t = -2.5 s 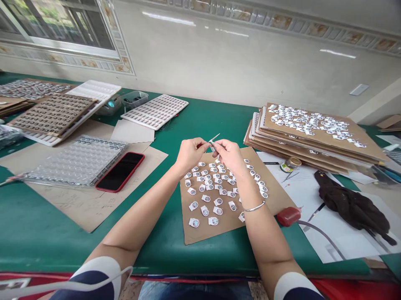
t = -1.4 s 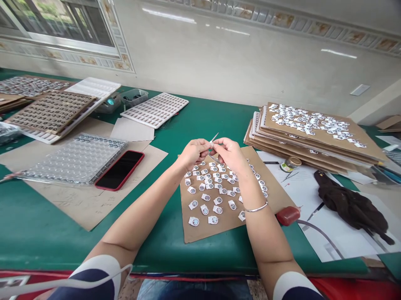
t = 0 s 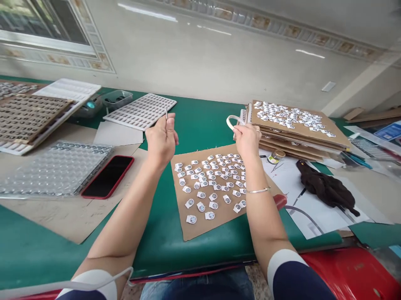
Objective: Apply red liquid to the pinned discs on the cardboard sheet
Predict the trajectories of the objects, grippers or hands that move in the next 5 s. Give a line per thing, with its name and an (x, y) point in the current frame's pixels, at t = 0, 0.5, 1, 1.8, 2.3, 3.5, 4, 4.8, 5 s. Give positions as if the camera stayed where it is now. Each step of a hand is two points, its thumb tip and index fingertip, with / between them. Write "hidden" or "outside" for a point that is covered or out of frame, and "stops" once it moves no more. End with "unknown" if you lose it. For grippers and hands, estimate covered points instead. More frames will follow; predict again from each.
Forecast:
metal tweezers with yellow end: (167, 122) (193, 150) (219, 167) (321, 211) (315, 218) (156, 178) (164, 181) (149, 186) (175, 175)
white tape roll: (235, 123) (222, 135) stops
squeeze bottle of red liquid: (280, 201) (280, 201) (280, 201) (280, 201) (280, 201) (320, 175) (278, 163) (304, 183) (276, 160)
left hand: (172, 118)/(176, 117) (193, 130)/(199, 139) (221, 156)/(226, 159) (307, 207)/(307, 198) (293, 214)/(295, 203) (166, 174)/(167, 176) (175, 178)/(177, 180) (166, 187)/(167, 186) (189, 180)/(190, 182)
right hand: (235, 127)/(232, 127) (195, 167)/(194, 169) (222, 182)/(222, 182) (351, 217)/(329, 216) (310, 211)/(305, 212) (313, 175)/(313, 174) (286, 159)/(278, 162) (314, 180)/(298, 185) (286, 157)/(269, 164)

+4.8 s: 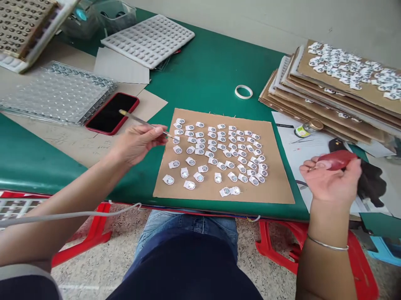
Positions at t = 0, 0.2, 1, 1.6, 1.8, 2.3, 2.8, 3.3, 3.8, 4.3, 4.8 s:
metal tweezers with yellow end: (145, 124) (179, 120) (157, 125) (195, 161) (196, 161) (199, 180) (201, 187) stops
squeeze bottle of red liquid: (334, 161) (317, 125) (266, 111) (258, 134) (258, 136) (238, 143) (231, 147) stops
left hand: (167, 130)/(168, 131) (195, 127)/(195, 132) (175, 129)/(175, 129) (204, 157)/(207, 155) (205, 157)/(207, 157) (205, 162)/(205, 167) (207, 168)/(206, 169) stops
right hand: (355, 158)/(327, 161) (341, 118)/(304, 127) (263, 96)/(250, 101) (247, 123)/(245, 123) (248, 123)/(245, 124) (223, 136)/(226, 134) (215, 142)/(218, 139) (214, 140)/(217, 140) (215, 140)/(218, 139) stops

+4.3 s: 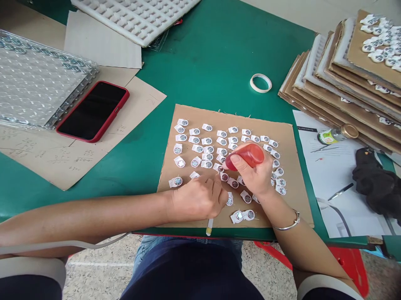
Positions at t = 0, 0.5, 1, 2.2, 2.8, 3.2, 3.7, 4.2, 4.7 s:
metal tweezers with yellow end: (211, 219) (210, 220) (210, 219) (202, 173) (201, 172) (201, 173) (201, 171) stops
squeeze bottle of red liquid: (246, 157) (246, 155) (249, 155) (274, 183) (256, 183) (255, 183) stops
left hand: (218, 192)/(217, 191) (217, 192)/(216, 191) (216, 190)/(215, 191) (213, 172)/(214, 176) stops
right hand: (231, 157)/(234, 156) (233, 154)/(236, 153) (235, 154)/(239, 154) (263, 181)/(274, 164) (244, 182)/(253, 173) (243, 182)/(252, 173) (242, 184)/(251, 175) stops

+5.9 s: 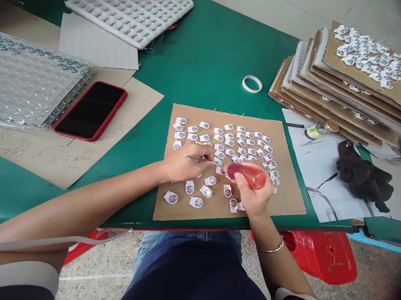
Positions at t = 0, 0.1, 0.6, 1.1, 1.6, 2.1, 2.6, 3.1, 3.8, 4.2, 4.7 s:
metal tweezers with yellow end: (200, 158) (201, 158) (204, 143) (203, 158) (204, 160) (213, 196) (213, 196) (213, 195) (211, 195) (210, 193) (208, 184)
squeeze bottle of red liquid: (246, 174) (246, 174) (321, 130) (282, 131) (280, 133) (244, 142) (243, 142) (243, 142) (245, 140) (246, 140) (247, 143)
left hand: (210, 163)/(214, 166) (210, 163)/(214, 166) (222, 150)/(221, 150) (215, 157)/(217, 156) (214, 158)/(217, 159) (219, 171)/(216, 175) (219, 171)/(217, 175) (220, 170)/(216, 174) (217, 169)/(216, 174) (217, 168)/(216, 173) (213, 165)/(213, 171)
right hand: (235, 175)/(243, 165) (234, 175)/(242, 165) (335, 123)/(303, 124) (285, 123)/(277, 123) (279, 127)/(271, 125) (232, 142)/(237, 139) (230, 142)/(236, 139) (230, 142)/(236, 139) (232, 139)/(238, 137) (233, 139)/(241, 137) (232, 144)/(241, 140)

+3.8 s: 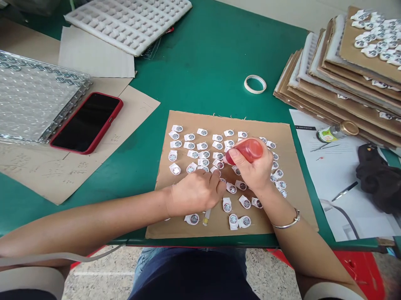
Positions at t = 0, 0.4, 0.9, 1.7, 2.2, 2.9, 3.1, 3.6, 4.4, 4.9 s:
metal tweezers with yellow end: (207, 212) (206, 211) (205, 200) (200, 163) stops
squeeze bottle of red liquid: (244, 152) (246, 151) (247, 155) (261, 180) (256, 179) (254, 179) (253, 180) (252, 181) (252, 180) (249, 179)
left hand: (215, 184)/(213, 188) (214, 182)/(214, 187) (209, 178)/(210, 184) (212, 165)/(213, 168) stops
right hand: (230, 151)/(237, 148) (231, 151)/(241, 148) (229, 157)/(240, 152) (247, 180)/(258, 170) (243, 179)/(253, 168) (240, 180)/(251, 170) (240, 181)/(250, 170) (239, 181)/(249, 171) (240, 180)/(248, 169) (237, 180)/(245, 169)

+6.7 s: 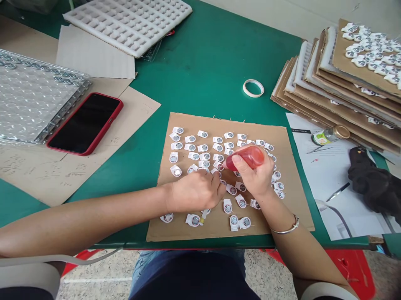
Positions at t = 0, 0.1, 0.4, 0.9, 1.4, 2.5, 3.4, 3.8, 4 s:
metal tweezers with yellow end: (206, 212) (206, 212) (205, 205) (222, 170) (223, 173) (229, 211) stops
squeeze bottle of red liquid: (245, 158) (245, 158) (282, 145) (307, 143) (311, 146) (256, 153) (257, 151) (260, 149) (261, 149)
left hand: (214, 186)/(214, 187) (214, 186)/(214, 187) (209, 179)/(211, 186) (232, 168)/(233, 169) (229, 169)/(230, 173) (234, 182)/(231, 185) stops
right hand: (233, 157)/(237, 156) (232, 157)/(237, 156) (284, 136)/(270, 141) (312, 130)/(299, 135) (312, 134)/(304, 136) (240, 151)/(251, 148) (243, 148)/(252, 145) (245, 147)/(255, 144) (245, 147)/(256, 145)

